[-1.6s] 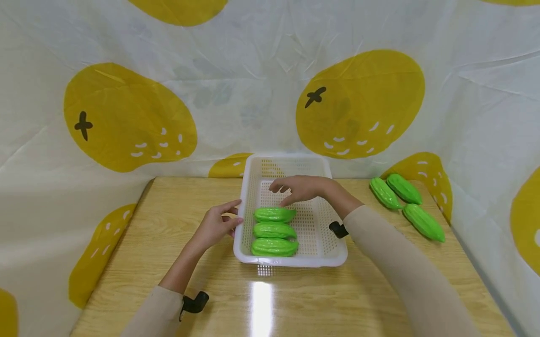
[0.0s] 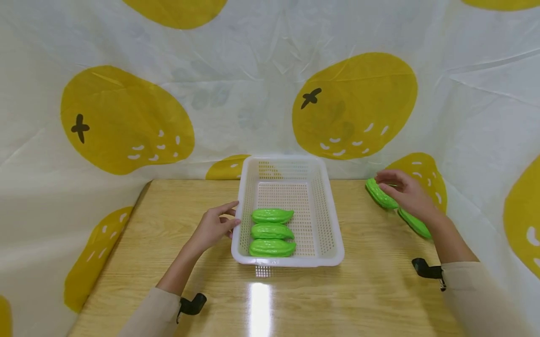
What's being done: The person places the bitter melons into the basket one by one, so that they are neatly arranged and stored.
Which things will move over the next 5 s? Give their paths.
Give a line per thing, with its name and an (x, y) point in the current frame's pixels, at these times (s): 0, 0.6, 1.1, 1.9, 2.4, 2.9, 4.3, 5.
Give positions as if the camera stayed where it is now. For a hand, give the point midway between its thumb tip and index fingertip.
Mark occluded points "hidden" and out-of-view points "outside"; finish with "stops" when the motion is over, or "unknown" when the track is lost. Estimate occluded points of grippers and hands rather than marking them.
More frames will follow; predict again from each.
green bitter melon: (415, 223) (415, 223) (415, 223) (416, 218) (418, 218) (419, 211) (359, 180) (314, 167)
right hand: (386, 181) (419, 192) (424, 207) (422, 214) (425, 215) (424, 209) (361, 177) (319, 168)

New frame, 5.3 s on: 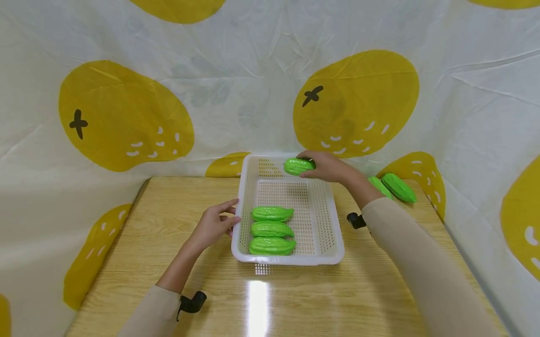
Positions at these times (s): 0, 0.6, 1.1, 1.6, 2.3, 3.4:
green bitter melon: (301, 167) (280, 174) (274, 187) (271, 194) (269, 199) (269, 200)
right hand: (304, 168) (284, 176) (276, 188) (274, 194) (271, 199) (272, 199)

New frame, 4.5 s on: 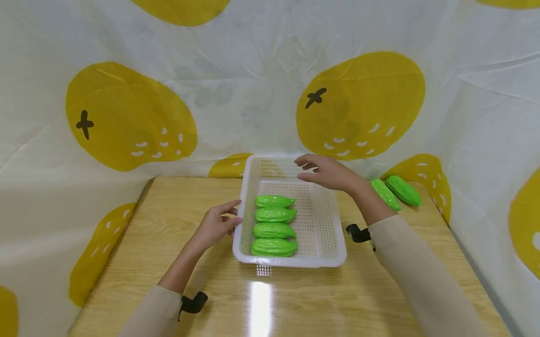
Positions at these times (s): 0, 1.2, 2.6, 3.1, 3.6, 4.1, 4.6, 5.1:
green bitter melon: (386, 194) (386, 194) (382, 192) (382, 191) (380, 182) (367, 172) (344, 167) (318, 165)
right hand: (302, 170) (387, 177) (389, 191) (390, 191) (387, 183) (373, 172) (350, 167) (326, 166)

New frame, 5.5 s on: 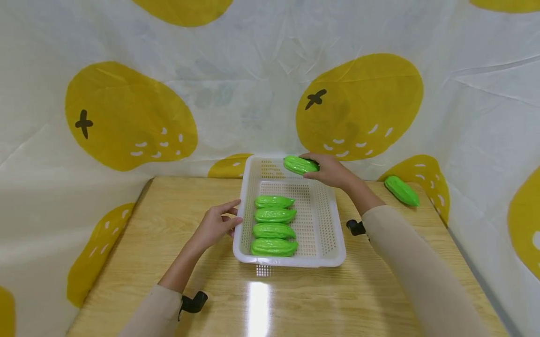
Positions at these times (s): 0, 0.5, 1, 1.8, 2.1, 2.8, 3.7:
green bitter melon: (301, 166) (288, 169) (277, 176) (273, 185) stops
right hand: (307, 167) (293, 170) (282, 178) (278, 185) (278, 187) (278, 188) (279, 183)

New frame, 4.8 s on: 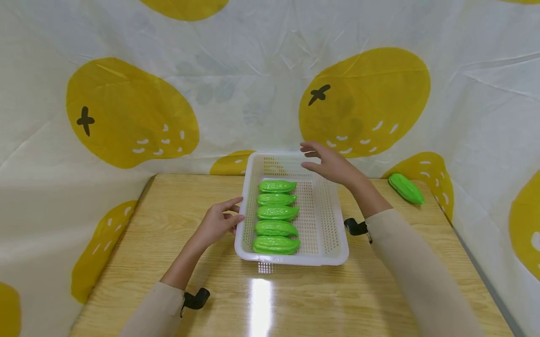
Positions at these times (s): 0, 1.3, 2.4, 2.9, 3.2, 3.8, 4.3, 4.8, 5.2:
green bitter melon: (406, 188) (406, 188) (405, 186) (406, 186) (406, 187) (403, 185) (395, 177) (372, 163) (350, 153)
right hand: (307, 155) (402, 168) (416, 187) (417, 187) (417, 187) (413, 187) (405, 178) (381, 164) (358, 155)

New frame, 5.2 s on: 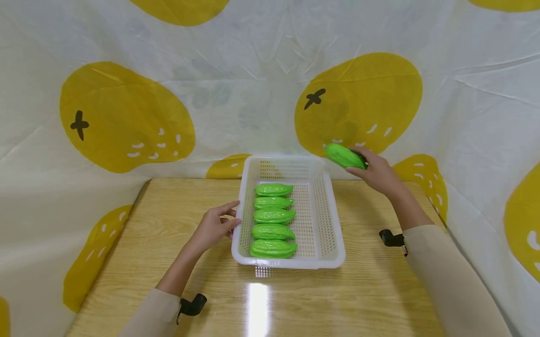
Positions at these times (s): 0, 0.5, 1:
green bitter melon: (345, 156) (318, 149) (297, 149)
right hand: (353, 158) (327, 151) (306, 150)

